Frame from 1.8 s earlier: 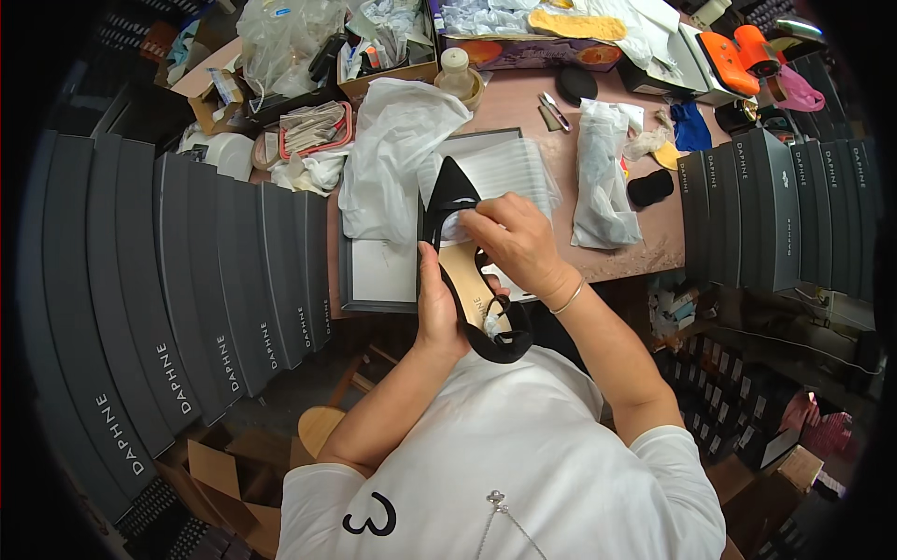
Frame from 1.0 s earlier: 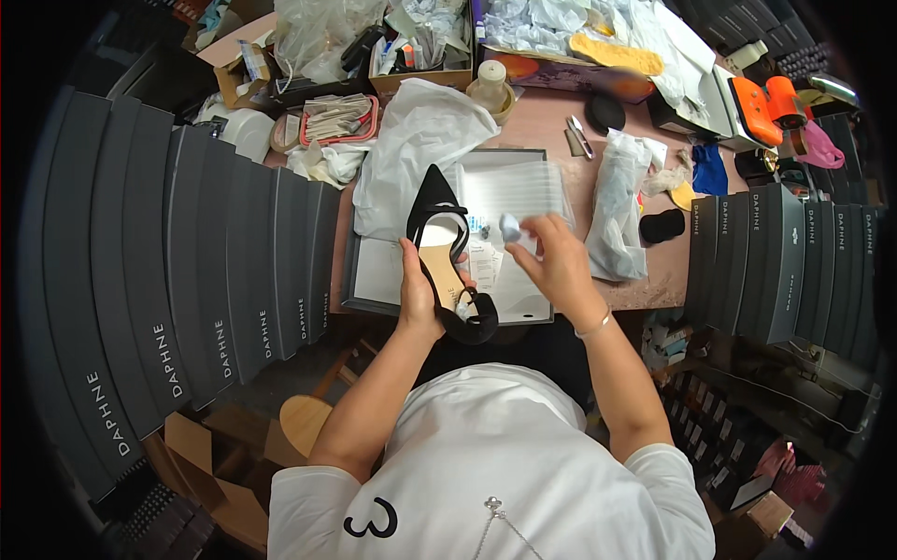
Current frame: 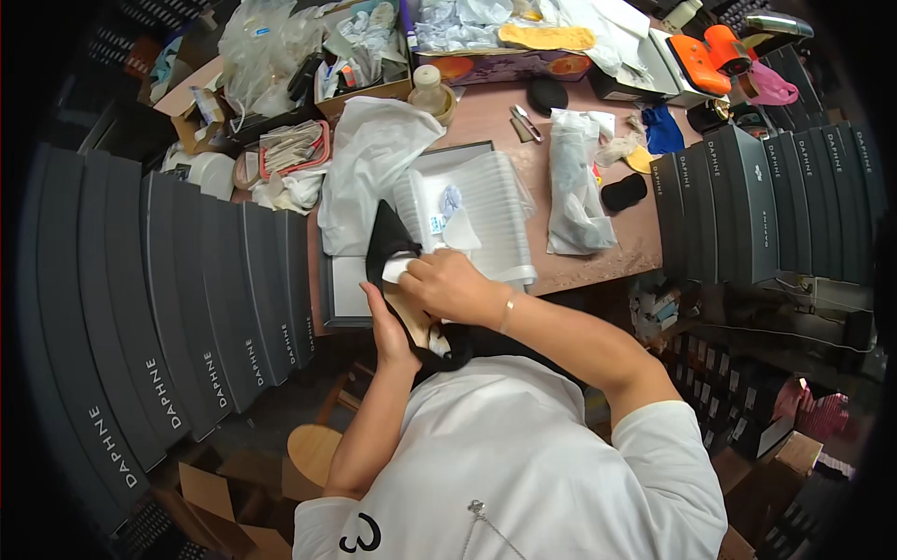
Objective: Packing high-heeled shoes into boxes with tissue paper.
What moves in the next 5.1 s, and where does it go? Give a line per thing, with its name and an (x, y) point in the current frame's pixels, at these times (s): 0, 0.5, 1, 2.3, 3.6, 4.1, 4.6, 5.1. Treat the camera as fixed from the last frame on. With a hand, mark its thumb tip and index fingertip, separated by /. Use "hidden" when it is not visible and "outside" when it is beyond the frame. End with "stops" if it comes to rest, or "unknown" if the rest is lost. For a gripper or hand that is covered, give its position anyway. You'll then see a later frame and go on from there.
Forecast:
black pointed high-heeled shoe: (408, 294) (398, 304) (424, 331) (420, 309) (412, 291) (424, 271) (461, 296) (376, 225)
crumpled bluish-white paper wad: (450, 199) (450, 199) (450, 199) (450, 199) (450, 197) (418, 249) (452, 264) hidden
white triangular toe insert: hidden (459, 215) (459, 215) (407, 293) hidden hidden hidden hidden
white curved shoe insert: (398, 269) (466, 238) (466, 238) (466, 238) (409, 267) hidden hidden hidden
left hand: (354, 281)/(413, 270) (349, 296)/(393, 269) (367, 265)/(407, 273) (380, 303)/(427, 289) (398, 277)/(414, 277) (406, 258)/(427, 256) (434, 281)/(455, 279) (439, 260)/(425, 229)
right hand: (419, 285)/(423, 278) (359, 290)/(355, 268) (378, 341)/(411, 317) (428, 320)/(425, 307) (450, 216)/(447, 181) (429, 282)/(428, 263) (448, 269)/(458, 204) (562, 224)/(569, 211)

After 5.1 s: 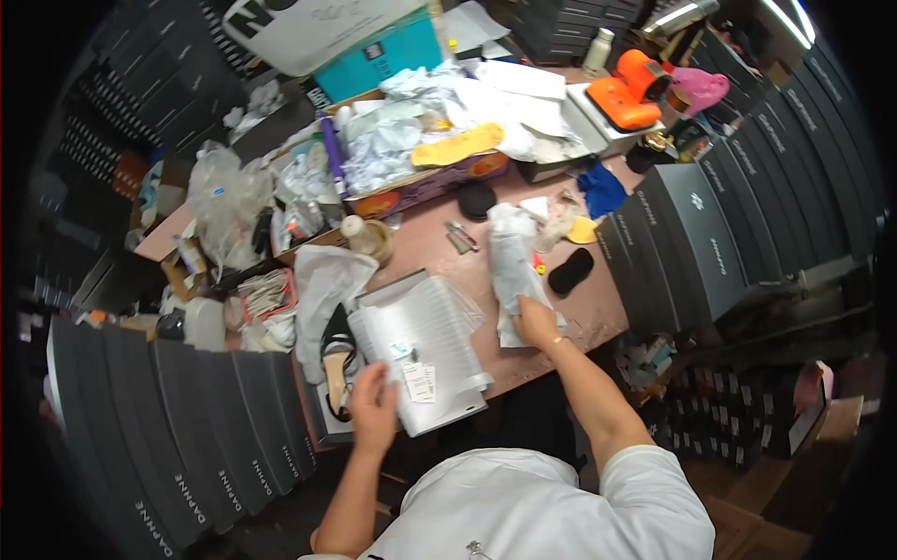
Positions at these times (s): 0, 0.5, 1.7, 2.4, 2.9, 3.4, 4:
black pointed high-heeled shoe: hidden hidden (463, 286) (399, 424) (403, 413) stops
translucent white shoe bag: (519, 274) (408, 373) (406, 338) stops
crumpled bluish-white paper wad: hidden hidden (501, 294) (424, 355) (375, 391) (383, 401) hidden
left hand: (395, 384)/(378, 361) (381, 392)/(395, 380) (381, 367)/(382, 350) (359, 404)/(396, 391) (360, 403)/(406, 391) (366, 412)/(403, 393) (357, 411)/(403, 394)
right hand: (514, 317)/(519, 302) (426, 361)/(418, 335) (526, 315)/(522, 299) (381, 406)/(365, 399) (386, 393)/(370, 378) (396, 415)/(378, 380) (391, 418)/(369, 358)

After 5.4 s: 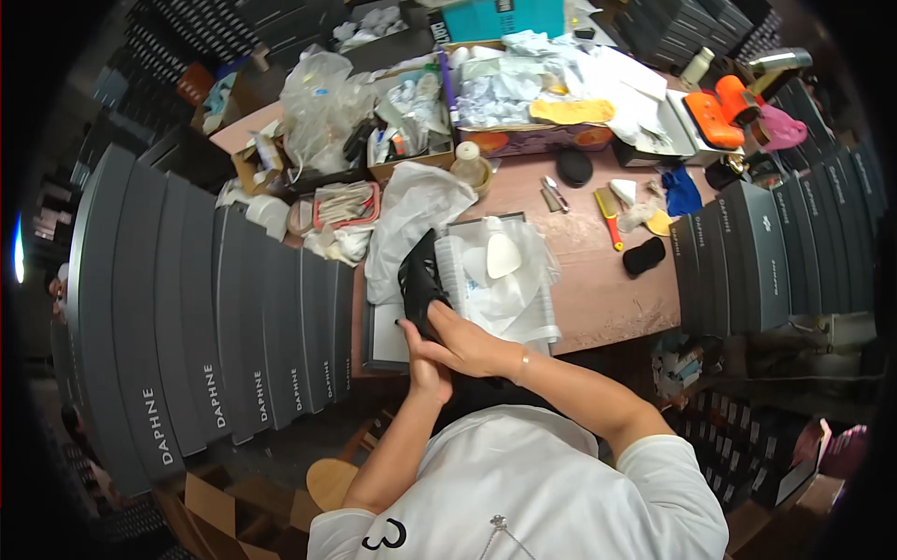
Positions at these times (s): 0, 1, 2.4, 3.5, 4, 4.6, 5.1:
black pointed high-heeled shoe: (443, 329) (460, 384) (463, 316) (458, 373) (461, 339) (486, 295) (481, 291)
crumpled bluish-white paper wad: hidden hidden hidden (481, 264) (453, 316) (482, 277) (480, 275)
white curved shoe insert: hidden hidden (485, 260) (446, 342) hidden hidden hidden
left hand: (401, 320)/(437, 309) (429, 311)/(443, 318) (437, 309)/(472, 307) (435, 348)/(472, 355) (431, 320)/(475, 330) (405, 321)/(406, 299) (398, 314)/(418, 298)
right hand: (423, 343)/(430, 325) (475, 399)/(468, 383) (482, 336)/(485, 328) (464, 326)/(438, 298) (459, 338)/(466, 314) (497, 281)/(492, 257) (493, 321)/(485, 314)

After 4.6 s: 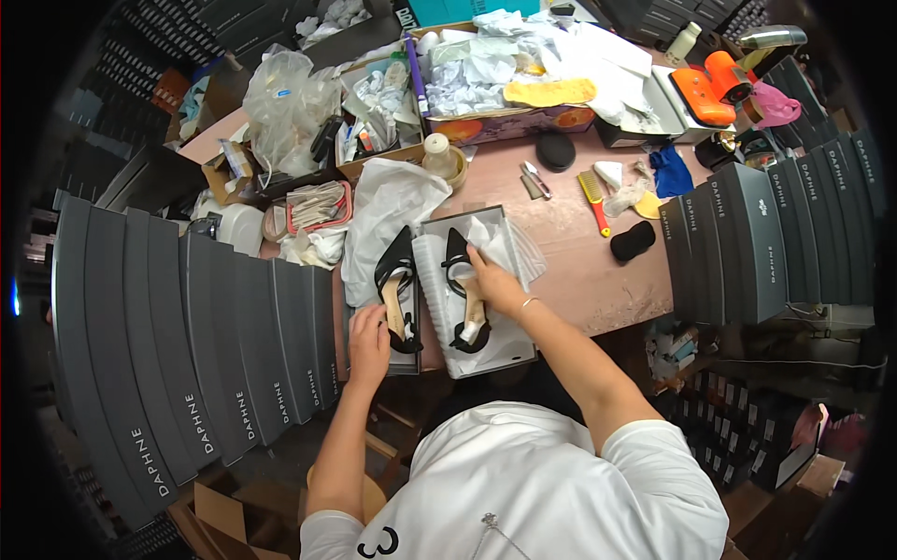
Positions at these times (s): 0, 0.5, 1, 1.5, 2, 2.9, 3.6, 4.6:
black pointed high-heeled shoe: (397, 290) (382, 282) (405, 342) (424, 349) (427, 336) (504, 298) (426, 375) (412, 343)
black pointed high-heeled shoe: (465, 291) (457, 290) (466, 329) (484, 339) (569, 261) (556, 262) stops
translucent white shoe bag: (385, 213) (385, 213) (385, 213) (385, 213) (385, 213) (385, 235) (374, 321) (429, 326)
left hand: (383, 326)/(382, 304) (376, 320)/(394, 302) (414, 348)/(426, 337) (418, 326)/(434, 319) (415, 308)/(433, 306) (370, 176)/(365, 182) (379, 346)/(374, 326) (385, 401)/(391, 356)
right hand: (476, 276)/(469, 251) (473, 320)/(464, 314) (465, 338)/(451, 324) (481, 304)/(455, 315) (549, 238)/(552, 245) (549, 376)/(520, 324) (475, 354)/(432, 363) (416, 340)/(405, 323)

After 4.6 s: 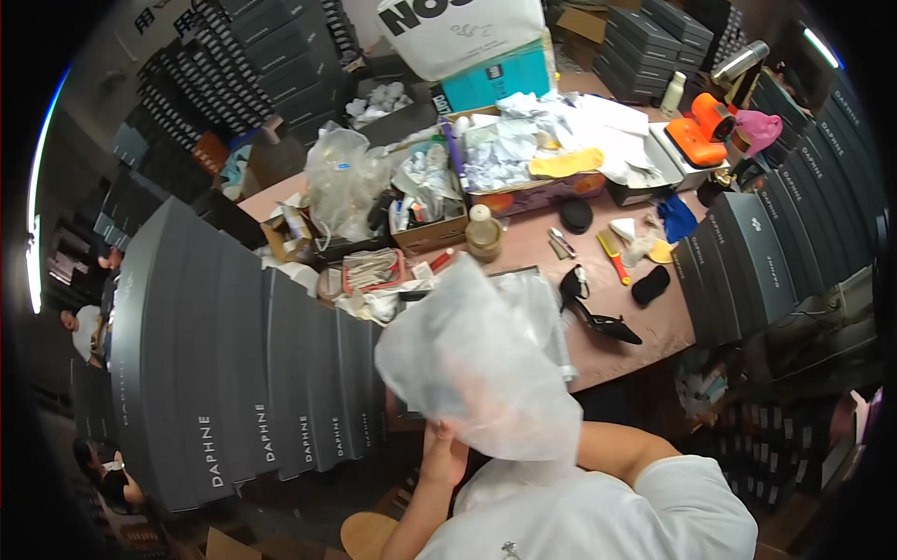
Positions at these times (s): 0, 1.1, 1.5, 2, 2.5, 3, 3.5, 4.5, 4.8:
black pointed high-heeled shoe: (593, 312) (593, 312) (593, 312) (593, 312) (585, 303) (511, 369) (456, 386) (465, 358) (484, 350)
translucent white shoe bag: (479, 367) (616, 335) (503, 332) (481, 340) stops
translucent white shoe bag: (530, 305) (527, 307) (375, 305) (426, 336) (435, 342) (427, 339) (435, 351) (393, 357) (423, 352)
left hand: (445, 423)/(447, 391) (517, 293)/(519, 293) (405, 343)/(406, 353) (426, 370)/(417, 352) (440, 367)/(435, 375) (434, 365)/(451, 355) (416, 354)/(419, 347) (420, 368)/(407, 336) (389, 353)/(387, 345)
right hand: (469, 378)/(457, 368) (623, 350)/(610, 334) (515, 367)/(523, 338) (577, 331)/(575, 306) (591, 337)/(602, 317) (527, 382)/(513, 362) (508, 436)/(488, 382) (510, 325)/(479, 340) (550, 316)/(510, 335)

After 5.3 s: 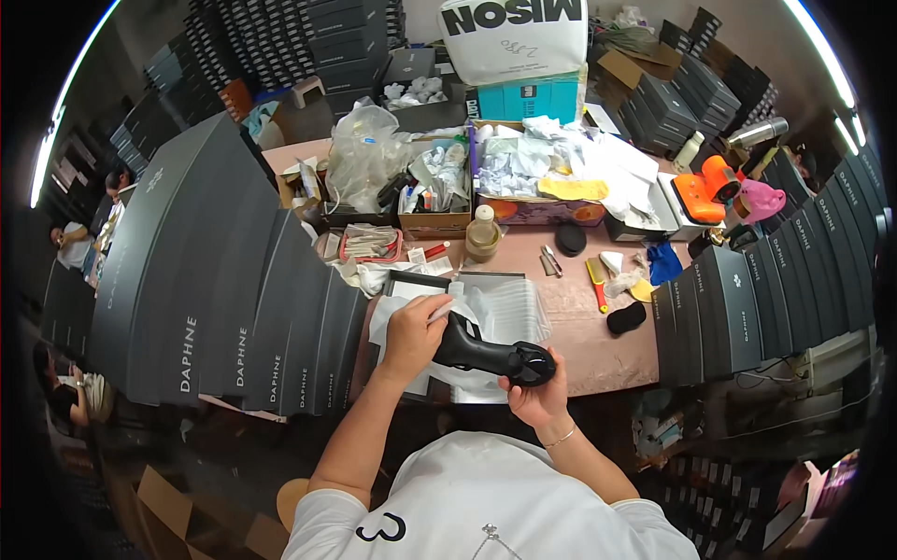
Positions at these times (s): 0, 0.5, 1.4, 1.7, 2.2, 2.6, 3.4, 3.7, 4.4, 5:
black pointed high-heeled shoe: (491, 354) (519, 333) hidden hidden hidden hidden hidden hidden hidden hidden
translucent white shoe bag: (418, 325) (554, 322) (544, 313) (544, 323) (554, 321) (554, 321) (591, 280) (490, 338) (479, 348) (484, 337)
white ribbed packing sheet: (500, 316) (500, 316) (500, 316) (500, 316) (481, 320) (496, 318) (503, 325) (526, 304) (526, 304) (510, 334)
left hand: (444, 315)/(447, 297) (554, 421)/(588, 399) (459, 381)/(462, 400) (455, 376)/(457, 384) (478, 410)/(472, 406) (481, 373)/(466, 340) (503, 349)/(498, 326) (497, 354)/(511, 349) (459, 332)/(434, 312) (506, 352)/(491, 341)
right hand: (552, 344)/(519, 343) (532, 362)/(523, 353) (494, 363)/(503, 332) (489, 367)/(500, 349) (475, 383)/(477, 369) (579, 379)/(585, 339) (617, 263)/(606, 264) (460, 414)/(443, 413) (498, 385)/(509, 348) (527, 366)/(516, 375)

